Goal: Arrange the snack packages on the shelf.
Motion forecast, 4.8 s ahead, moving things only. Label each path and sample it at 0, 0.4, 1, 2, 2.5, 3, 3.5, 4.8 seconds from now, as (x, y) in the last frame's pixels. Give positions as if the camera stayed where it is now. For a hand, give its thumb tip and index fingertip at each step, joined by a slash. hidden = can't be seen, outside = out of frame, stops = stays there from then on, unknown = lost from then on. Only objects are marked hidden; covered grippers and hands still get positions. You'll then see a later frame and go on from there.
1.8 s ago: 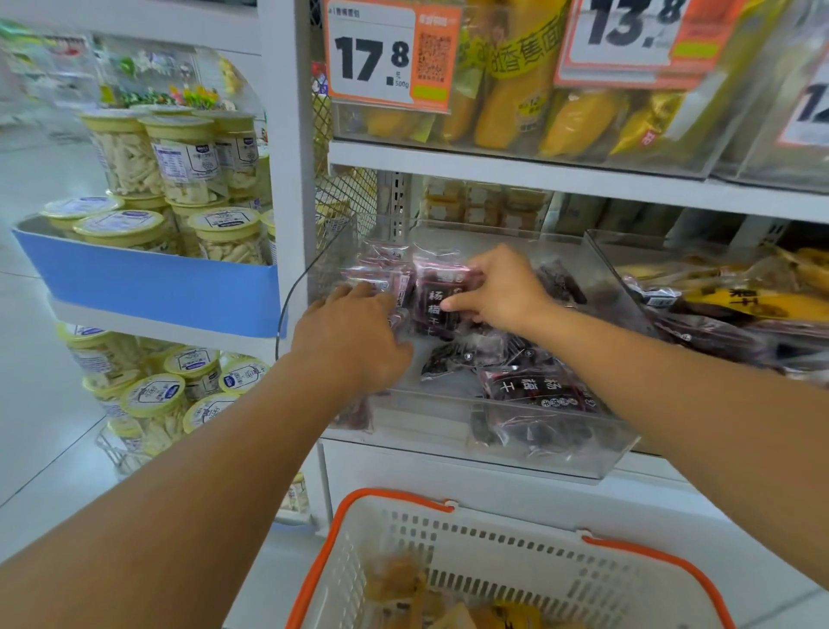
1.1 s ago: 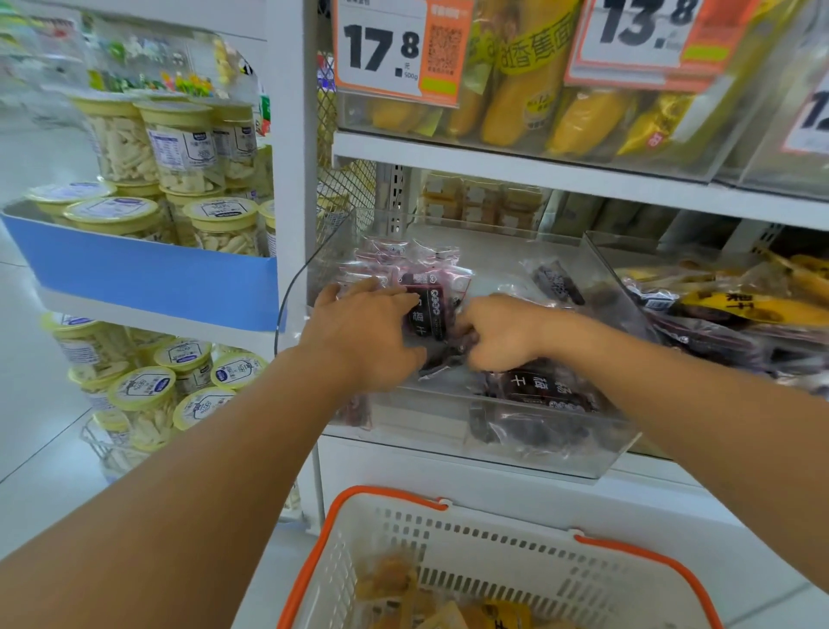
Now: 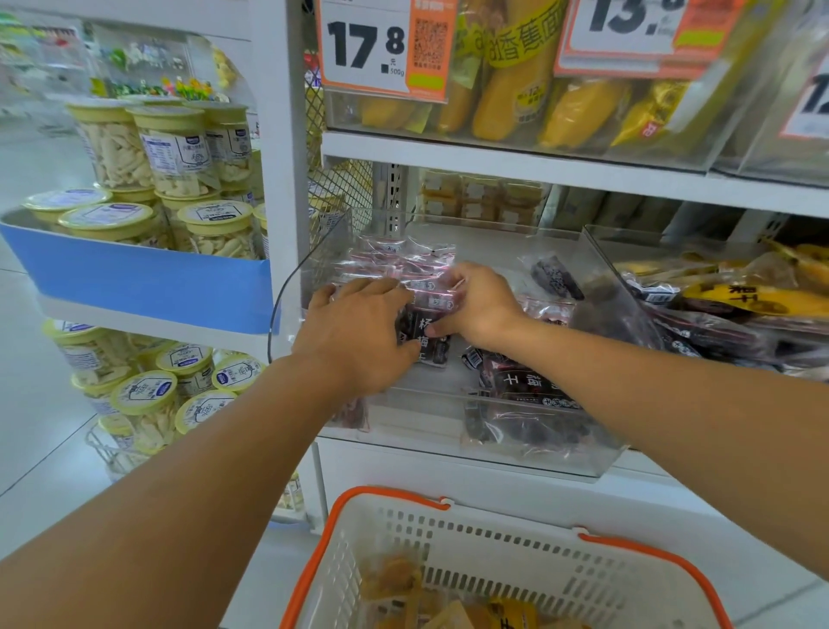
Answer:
dark dried bayberry packet: hidden (487, 321) (501, 326) (435, 310) (414, 342) hidden hidden hidden
dark dried bayberry packet: (525, 381) (525, 381) (525, 381) (485, 330) (459, 347) (424, 352) (431, 346) hidden
dark dried bayberry packet: hidden hidden hidden (494, 408) (494, 408) (494, 408) (494, 403) (447, 344)
left hand: (424, 333)/(416, 280) (420, 328)/(414, 285) (527, 360)/(505, 270) (428, 284)/(433, 277) (412, 308)/(427, 296) (464, 314)/(453, 286) (424, 349)/(450, 306) (426, 391)/(428, 290)
right hand: (422, 333)/(440, 285) (470, 346)/(484, 303) (514, 333)/(500, 301) (471, 335)/(474, 290) (452, 364)/(459, 319) (421, 355)/(452, 267) (517, 433)/(526, 389) (434, 386)/(443, 334)

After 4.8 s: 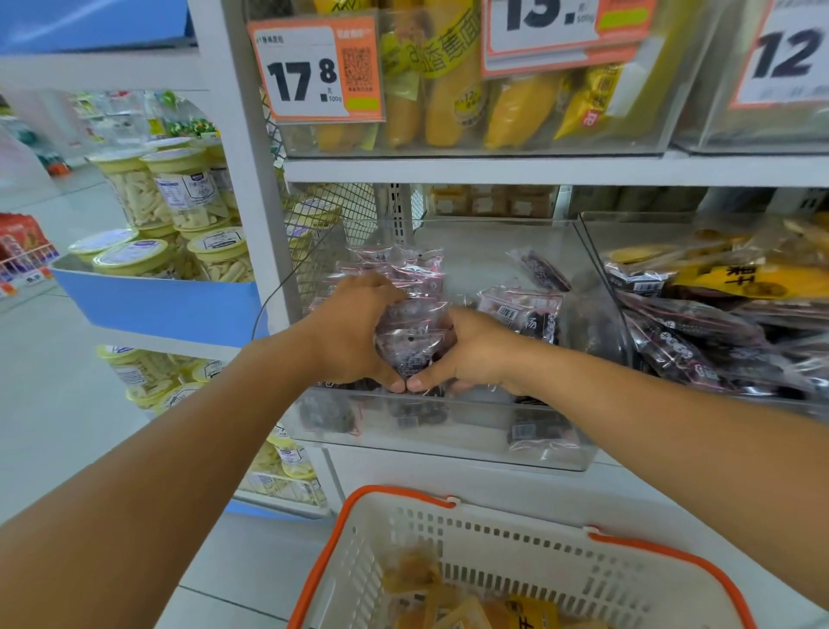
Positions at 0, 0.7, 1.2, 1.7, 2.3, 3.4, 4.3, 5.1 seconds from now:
dark dried bayberry packet: (413, 350) (422, 372) hidden hidden hidden hidden hidden hidden
dark dried bayberry packet: (541, 425) (543, 418) (423, 362) (401, 382) (395, 393) hidden hidden hidden
dark dried bayberry packet: hidden (488, 341) (482, 340) (476, 339) (490, 306) (400, 401) stops
dark dried bayberry packet: (540, 270) (540, 270) (540, 270) (540, 270) (540, 270) (540, 270) (540, 270) (477, 263)
left hand: (402, 395)/(406, 296) (416, 375)/(426, 304) (399, 361)/(420, 313) (409, 374)/(390, 353) (389, 369)/(381, 356) (392, 340)/(395, 348) (451, 324)/(432, 275) (444, 279)/(434, 250)
right hand: (408, 390)/(417, 339) (547, 439)/(522, 359) (443, 363)/(454, 351) (480, 334)/(509, 323) (478, 280)/(447, 235) (394, 370)/(399, 384) (448, 250)/(442, 310) (470, 242)/(493, 235)

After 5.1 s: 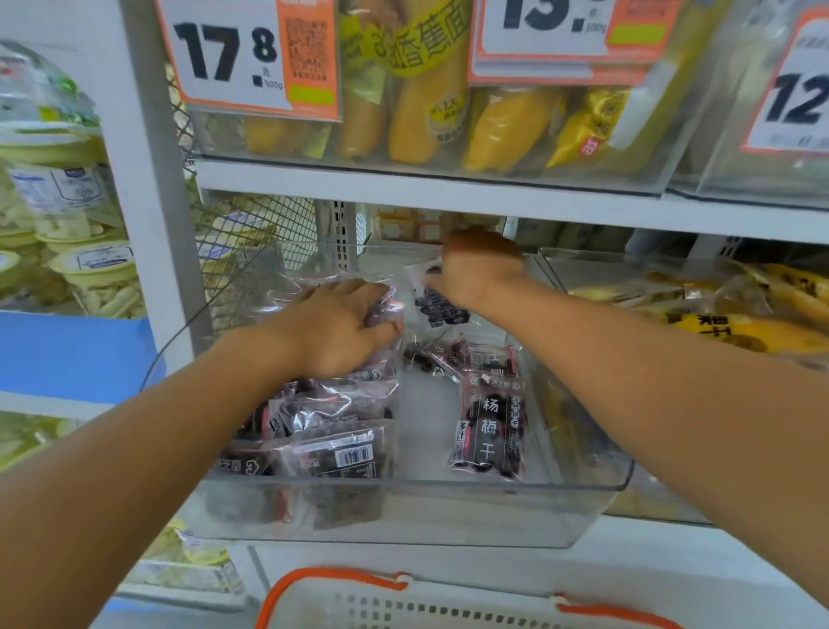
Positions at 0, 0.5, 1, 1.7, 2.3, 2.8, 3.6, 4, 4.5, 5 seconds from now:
dark dried bayberry packet: (438, 298) (424, 294) (440, 331) (434, 332) (421, 340) (417, 355) (412, 358) hidden hidden hidden
dark dried bayberry packet: (438, 357) (426, 362) (486, 335) (488, 344) (470, 333) (460, 347) (453, 358) (439, 349) (433, 355) (437, 379)
dark dried bayberry packet: (490, 428) (490, 428) (490, 428) (490, 428) (490, 428) (490, 428) (490, 428) (490, 428) (490, 428) (481, 510)
left hand: (403, 318)/(389, 281) (423, 303)/(409, 244) (419, 319)/(417, 283) (422, 312)/(434, 275) (434, 338)/(433, 307) (425, 340)/(418, 327) (413, 329)/(416, 337) (404, 304)/(411, 309) (414, 316)/(411, 298) (440, 371)/(435, 351)
right hand: (429, 273)/(455, 268) (424, 396)/(431, 346) (487, 322)/(481, 322) (456, 346)/(469, 314) (483, 301)/(478, 309) (457, 327)/(439, 317) (457, 316)/(454, 315) (464, 296)/(460, 296) (455, 343)/(452, 329) (450, 489)/(476, 417)

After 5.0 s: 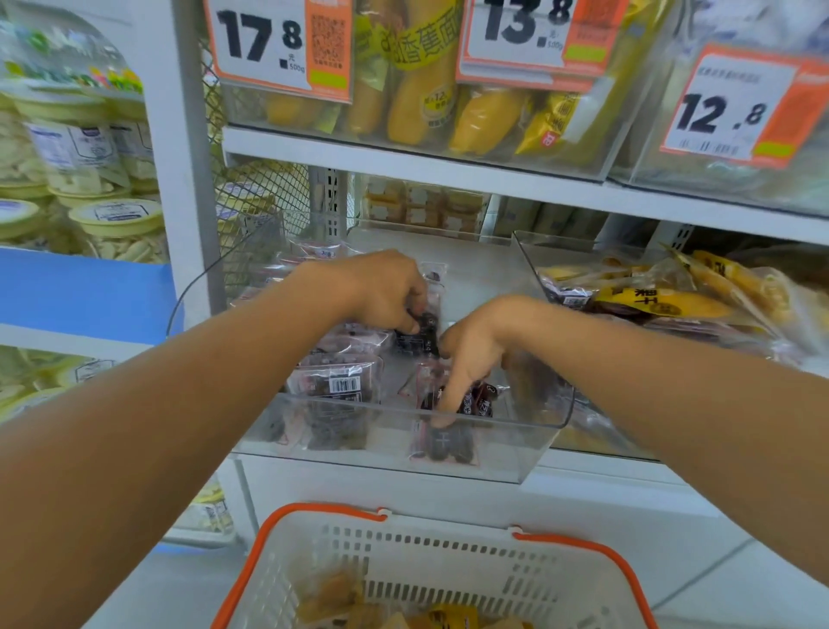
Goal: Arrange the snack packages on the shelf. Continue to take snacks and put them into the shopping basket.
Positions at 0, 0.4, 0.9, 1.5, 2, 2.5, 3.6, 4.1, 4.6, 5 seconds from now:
dark dried bayberry packet: (449, 418) (453, 338) (459, 340) (419, 348) (416, 344) (421, 341) (460, 333) stops
yellow dried mango packets: hidden hidden hidden hidden hidden hidden (732, 298) (723, 303) outside (641, 581)
left hand: (421, 328)/(417, 312) (410, 302)/(402, 305) (422, 285)/(430, 286) (425, 300)/(411, 292) (393, 314)/(398, 292) (437, 312)/(442, 272) (692, 312)/(646, 316) (680, 295)/(651, 321) outside/(791, 188) (611, 513)/(556, 492)
right hand: (425, 420)/(450, 372) (445, 354)/(470, 324) (449, 343)/(465, 296) (415, 354)/(423, 336) (435, 327)/(416, 304) (437, 368)/(429, 335) (747, 311)/(816, 212) (726, 319)/(738, 335) outside (648, 474)/(647, 485)

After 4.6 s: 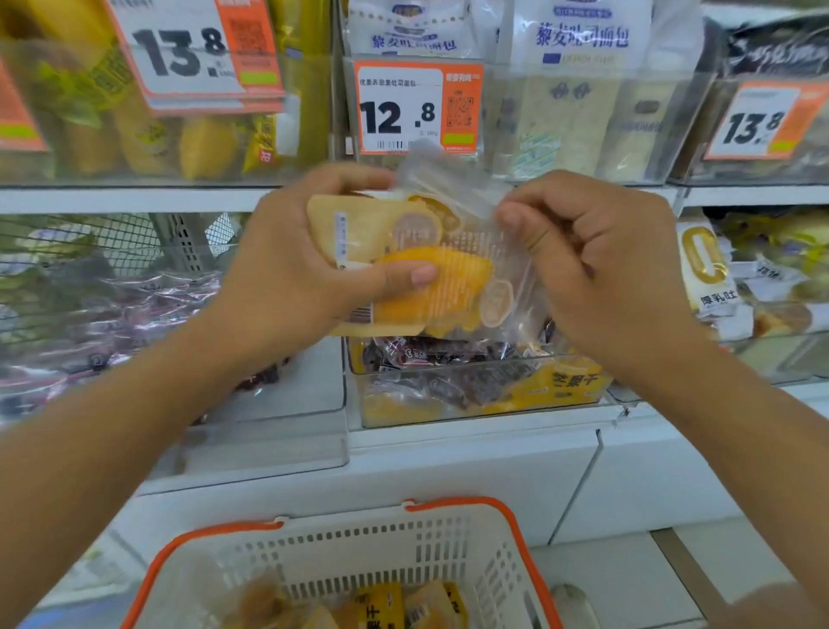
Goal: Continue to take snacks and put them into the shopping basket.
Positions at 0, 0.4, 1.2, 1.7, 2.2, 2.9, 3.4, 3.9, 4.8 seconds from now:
yellow dried mango packets: (421, 266) (347, 539) (419, 589) (419, 589) (419, 589) (419, 589) hidden hidden hidden
clear dried mango packet: hidden (557, 256) (557, 256) (557, 256) (584, 273) (603, 257) (425, 592) stops
bunch of yellow dried mango packets: hidden hidden hidden hidden (493, 271) (493, 271) (590, 283) (508, 275) (599, 255)
clear plastic bin of mixed snacks: (473, 357) (473, 357) (480, 324) (480, 335) (495, 365) (485, 365) stops
left hand: (436, 268)/(396, 183) (352, 483)/(315, 476) (360, 417)/(355, 387) (405, 365)/(383, 364) (418, 438)/(361, 420) (442, 374)/(424, 307) (451, 368)/(449, 312) (437, 371)/(442, 324) (448, 375)/(442, 302)
right hand: (511, 202)/(501, 222) (393, 441)/(394, 450) (469, 369)/(477, 367) (497, 353)/(516, 362) (560, 273)/(600, 272) (639, 228)/(656, 197) (600, 300)/(618, 245) (504, 274)/(547, 275) (695, 228)/(697, 214)

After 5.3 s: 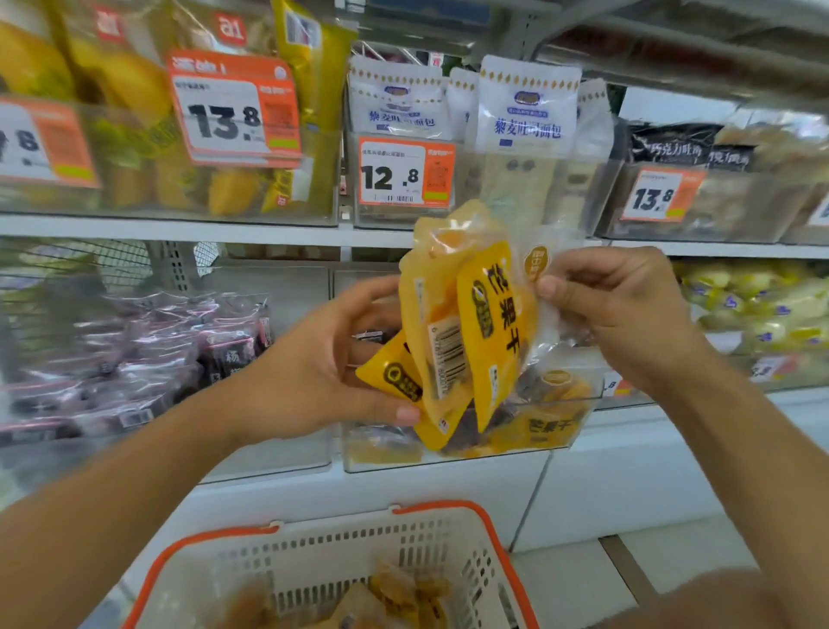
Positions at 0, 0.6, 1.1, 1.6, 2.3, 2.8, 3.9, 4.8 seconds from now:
bunch of yellow dried mango packets: (464, 324) (298, 608) stops
dark dried bayberry packet: hidden hidden (382, 354) (391, 260) (99, 280) (122, 303) (151, 296) (214, 389)
dark dried bayberry packets: hidden hidden (442, 346) (488, 270) (248, 365) (269, 408) (235, 384) hidden
left hand: (405, 423)/(424, 310) (291, 456)/(286, 471) (394, 383)/(394, 319) (365, 264)/(365, 269) (83, 294)/(74, 267) (101, 306)/(100, 293) (127, 303)/(128, 285) (208, 387)/(196, 369)
right hand: (540, 288)/(536, 276) (419, 428)/(411, 422) (444, 381)/(436, 338) (478, 289)/(469, 253) (227, 361)/(215, 337) (268, 445)/(260, 405) (233, 393)/(255, 360) (213, 411)/(239, 381)

